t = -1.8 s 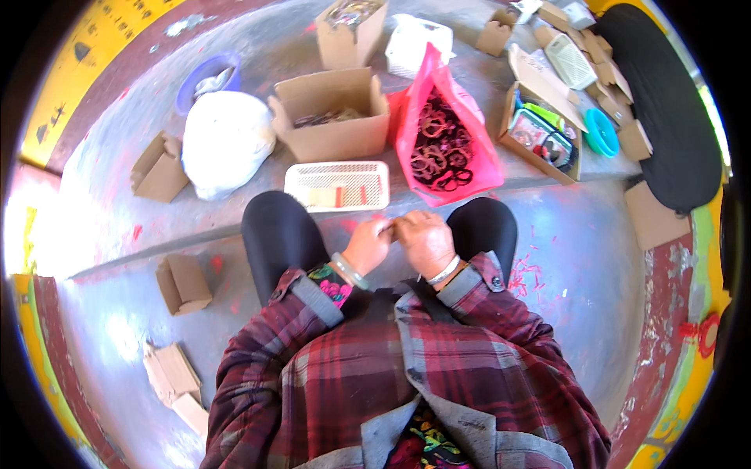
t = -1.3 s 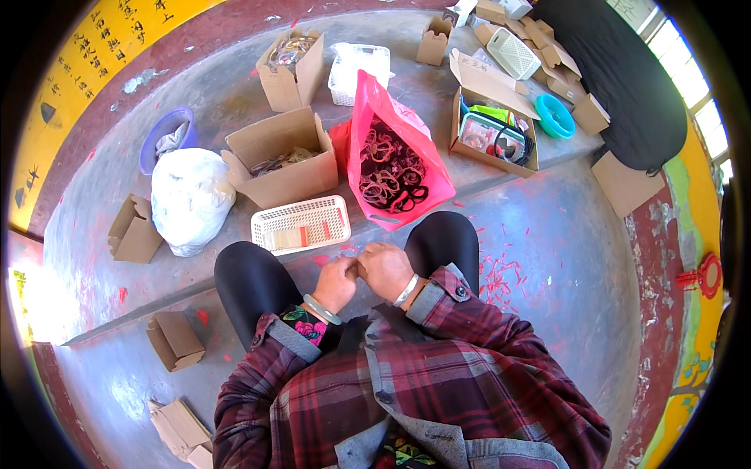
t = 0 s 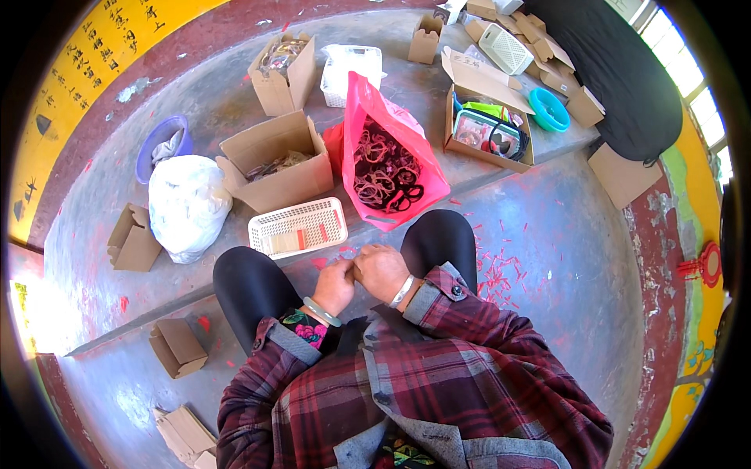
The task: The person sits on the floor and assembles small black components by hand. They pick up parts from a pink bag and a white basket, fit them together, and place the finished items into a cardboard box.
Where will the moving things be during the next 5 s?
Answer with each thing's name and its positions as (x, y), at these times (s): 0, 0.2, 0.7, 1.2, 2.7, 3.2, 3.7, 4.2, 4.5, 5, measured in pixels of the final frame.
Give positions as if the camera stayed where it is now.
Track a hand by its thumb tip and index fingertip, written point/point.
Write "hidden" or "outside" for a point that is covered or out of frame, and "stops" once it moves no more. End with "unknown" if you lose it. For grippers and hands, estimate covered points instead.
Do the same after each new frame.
thin red backing strip: hidden hidden hidden hidden hidden (363, 245) (375, 233) (505, 235) hidden hidden
left hand: (351, 271)/(356, 266) (350, 269)/(355, 265) (349, 267)/(354, 263) (350, 263)/(354, 259) (358, 259)/(361, 251) (343, 250)/(356, 246) (335, 246)/(349, 243) (331, 249)/(345, 245) stops
right hand: (358, 269)/(364, 268) (358, 266)/(365, 266) (357, 266)/(360, 264) (357, 260)/(362, 259) (364, 254)/(368, 252) (371, 239)/(371, 240) (388, 226)/(387, 226) (510, 233)/(506, 231) (514, 265)/(510, 260) (521, 261)/(511, 263)

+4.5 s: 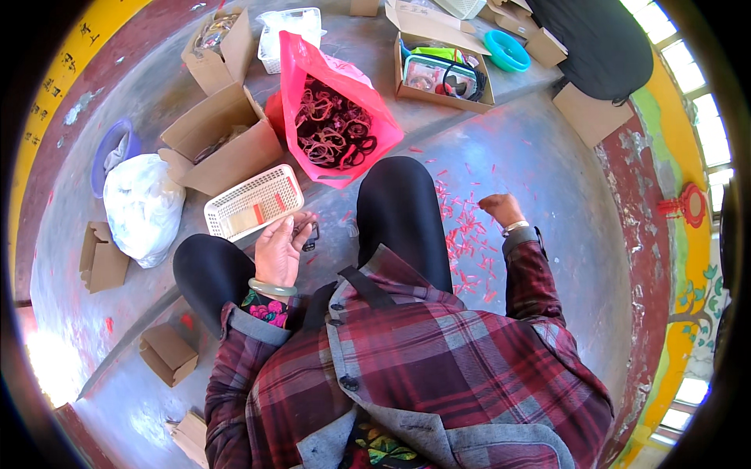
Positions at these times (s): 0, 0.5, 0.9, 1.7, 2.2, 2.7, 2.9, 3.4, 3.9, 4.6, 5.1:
clear packet of dark hair ties: (307, 232) (307, 235) (309, 235) (311, 231) (320, 231) (323, 235) (322, 235) (323, 238) (322, 237) stops
left hand: (286, 219)/(300, 215) (285, 221)/(299, 216) (288, 221)/(302, 217) (288, 218)/(302, 210) (305, 221)/(313, 218) (306, 223)/(315, 219) (304, 224)/(314, 219) (293, 224)/(311, 220) (301, 222)/(312, 219) (303, 221)/(312, 218) (308, 222)/(316, 218)
right hand: (485, 207)/(479, 203) (491, 202)/(482, 206) (499, 209)/(482, 215) (315, 218)/(312, 218) (322, 215)/(319, 213) (323, 216)/(317, 213) (326, 218)/(317, 214) (329, 221)/(320, 225) (330, 217)/(316, 216) (323, 211)/(320, 214) (324, 214)/(324, 213)

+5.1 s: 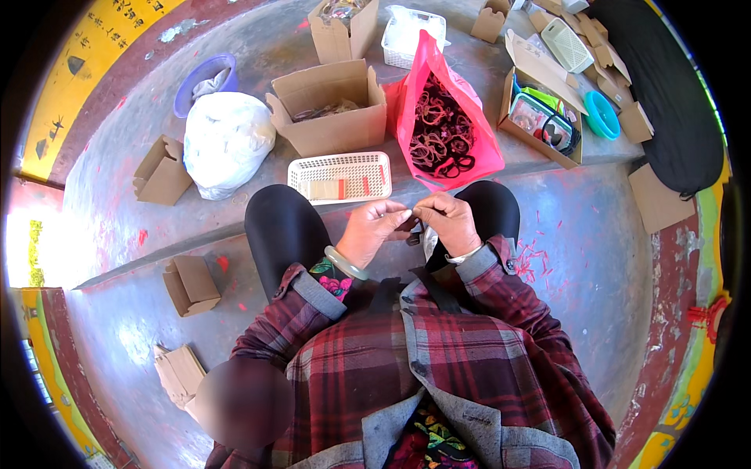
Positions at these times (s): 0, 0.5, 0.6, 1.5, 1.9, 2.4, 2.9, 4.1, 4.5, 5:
clear packet of dark hair ties: (411, 225) (411, 227) (412, 228) (409, 229) (410, 233) (404, 200) (383, 77) hidden hidden hidden
left hand: (403, 212)/(410, 212) (404, 215)/(410, 214) (401, 214)/(408, 215) (397, 214)/(402, 216) (403, 222)/(404, 224) (383, 188)/(389, 185) (389, 197)/(396, 188) (387, 236)/(379, 238) (354, 187)/(351, 181) (353, 182)/(355, 177)
right hand: (419, 210)/(418, 210) (418, 211)/(418, 213) (420, 208)/(418, 211) (430, 199)/(420, 206) (417, 220)/(416, 223) (411, 218)/(406, 209) (402, 93)/(397, 82) (397, 243)/(399, 240) (402, 241)/(402, 241) (389, 239)/(392, 239)

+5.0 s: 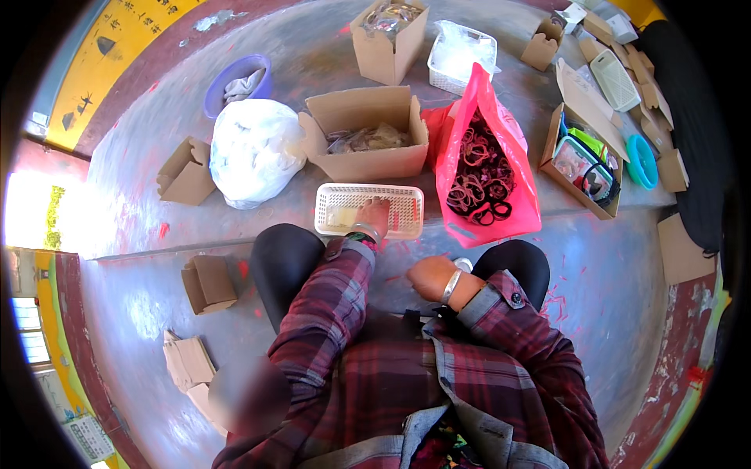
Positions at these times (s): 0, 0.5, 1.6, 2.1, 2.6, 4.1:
small clear bag with red strip: hidden hidden (397, 176) (419, 239) (419, 227) (408, 227)
left hand: (381, 211)/(384, 205) (372, 205)/(371, 200) (387, 180)/(388, 183) (407, 249)/(408, 248) (406, 237)/(408, 236) (404, 233)/(406, 232)
right hand: (411, 282)/(414, 281) (419, 282)/(419, 280) (420, 263)/(421, 261) (420, 246)/(415, 248) (421, 249)/(418, 253) (414, 251)/(414, 256)

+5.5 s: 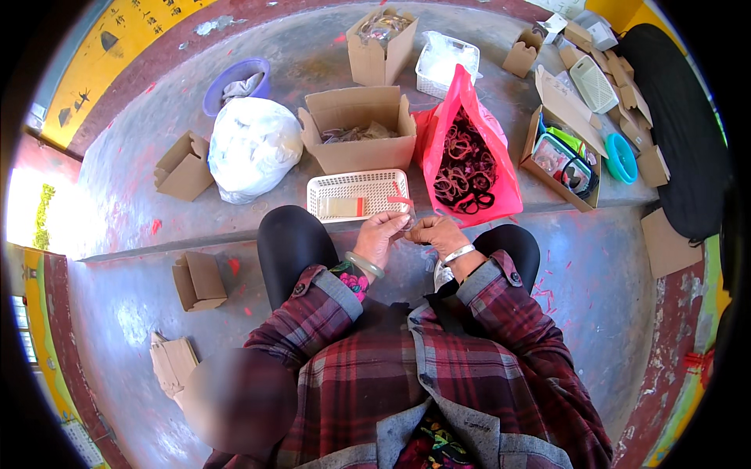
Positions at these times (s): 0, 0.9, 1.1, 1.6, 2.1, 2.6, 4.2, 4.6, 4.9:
small clear bag with red strip: (401, 211) (400, 212) (403, 209) (399, 209) (407, 212) (401, 211) (406, 209) (410, 222) (411, 230)
left hand: (402, 218)/(406, 217) (399, 214)/(404, 214) (397, 214)/(401, 210) (405, 218)/(414, 218) (405, 220)/(415, 218) (399, 216)/(405, 218) (402, 218)/(404, 220) (411, 230)/(411, 232) (412, 236)/(410, 236)
right hand: (408, 234)/(411, 237) (409, 233)/(409, 234) (421, 222)/(424, 224) (416, 228)/(420, 227) (421, 215)/(420, 210) (420, 230)/(421, 233) (413, 237)/(418, 236) (420, 226)/(417, 216) (419, 231)/(419, 226)

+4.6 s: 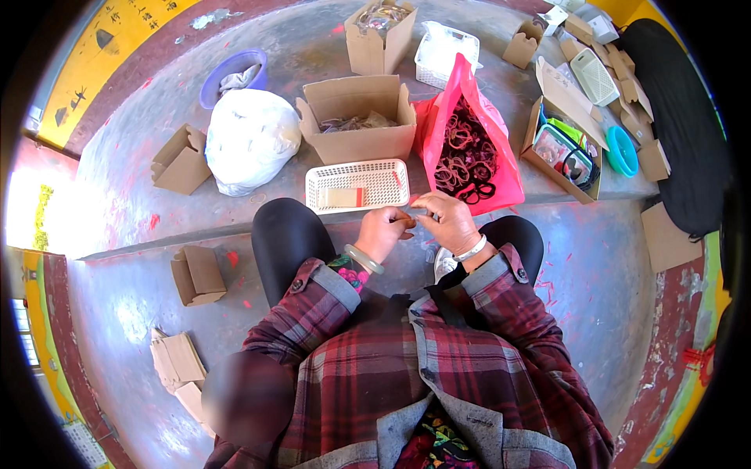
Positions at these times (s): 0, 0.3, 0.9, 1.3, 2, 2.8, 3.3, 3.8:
small clear bag with red strip: (411, 212) (411, 221) (410, 225) (410, 233) (407, 239) hidden hidden hidden
left hand: (411, 220)/(411, 222) (412, 226)/(411, 226) (410, 232)/(410, 227) (416, 239)/(415, 232) (417, 252)/(417, 241) (423, 256)/(428, 246) (423, 252)/(426, 238) (417, 228)/(418, 221)
right hand: (421, 216)/(418, 206) (420, 221)/(419, 216) (416, 228)/(415, 226) (418, 233)/(415, 227) (412, 238)/(415, 240) (410, 239)/(418, 249) (418, 244)/(415, 241) (422, 231)/(416, 222)

